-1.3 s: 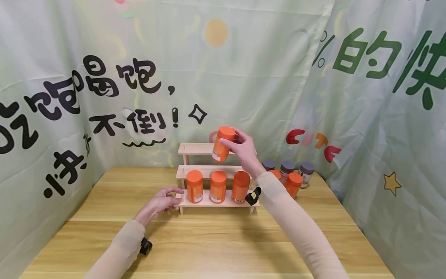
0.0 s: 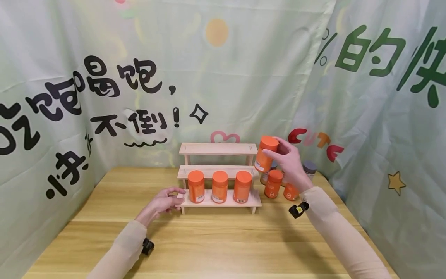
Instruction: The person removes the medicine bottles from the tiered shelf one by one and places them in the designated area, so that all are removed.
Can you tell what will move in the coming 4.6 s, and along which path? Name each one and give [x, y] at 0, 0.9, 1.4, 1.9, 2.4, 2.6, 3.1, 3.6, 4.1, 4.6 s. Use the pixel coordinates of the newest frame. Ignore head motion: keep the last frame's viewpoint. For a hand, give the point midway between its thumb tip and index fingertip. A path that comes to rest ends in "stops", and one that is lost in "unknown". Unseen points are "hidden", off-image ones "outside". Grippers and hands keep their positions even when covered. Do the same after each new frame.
orange medicine bottle: [266, 154] [289, 158] [300, 165] [312, 166] [318, 169] [320, 172] [319, 182] [316, 188] stops
right hand: [270, 143] [296, 148] [307, 156] [320, 157] [326, 160] [329, 162] [327, 172] [324, 179] stops

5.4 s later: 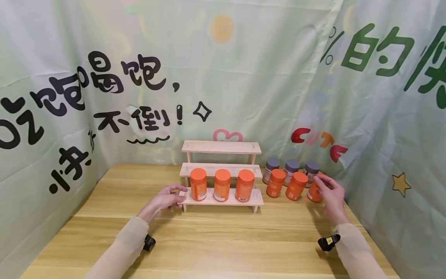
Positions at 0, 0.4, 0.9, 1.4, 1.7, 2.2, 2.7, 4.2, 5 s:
orange medicine bottle: [245, 185] [245, 185] [245, 185] [245, 185] [244, 186] [263, 186] [280, 191] [279, 198] [280, 200]
right hand: [321, 176] [296, 178] [265, 185] [251, 179] [249, 179] [268, 178] [285, 183] [285, 191] [288, 176]

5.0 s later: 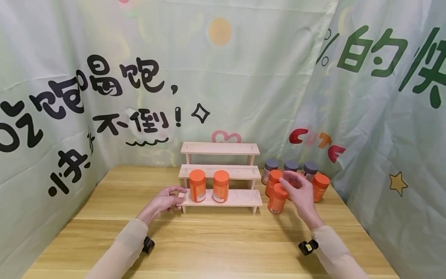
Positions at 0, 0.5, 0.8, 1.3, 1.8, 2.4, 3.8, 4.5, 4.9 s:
orange medicine bottle: [221, 186] [221, 186] [221, 186] [221, 186] [221, 186] [222, 187] [262, 179] [286, 175] [297, 176]
right hand: [286, 176] [264, 180] [249, 185] [234, 183] [225, 180] [225, 181] [266, 170] [292, 164] [303, 166]

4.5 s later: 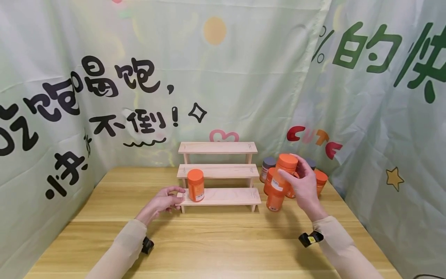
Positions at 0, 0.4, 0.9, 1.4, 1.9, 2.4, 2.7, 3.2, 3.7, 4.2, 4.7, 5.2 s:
orange medicine bottle: [284, 173] [294, 173] [301, 178] [302, 189] [299, 197] stops
right hand: [289, 162] [300, 163] [307, 168] [307, 179] [305, 189] [306, 193] [304, 193] [306, 193] [309, 186] [304, 182] [272, 193] [246, 198]

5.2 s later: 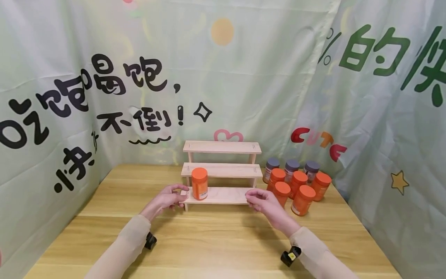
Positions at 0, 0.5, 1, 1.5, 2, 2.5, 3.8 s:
orange medicine bottle: [200, 184] [200, 184] [200, 184] [200, 184] [200, 184] [207, 184] [241, 179]
right hand: [249, 198] [230, 191] [215, 182] [204, 178] [200, 178] [207, 177] [244, 171]

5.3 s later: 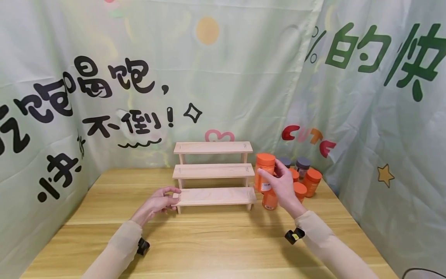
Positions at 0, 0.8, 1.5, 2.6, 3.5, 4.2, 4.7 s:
orange medicine bottle: [264, 173] [287, 167] [304, 169] [317, 175] [324, 183] [321, 196] [321, 197]
right hand: [266, 164] [291, 159] [309, 160] [323, 165] [330, 175] [329, 188] [330, 191]

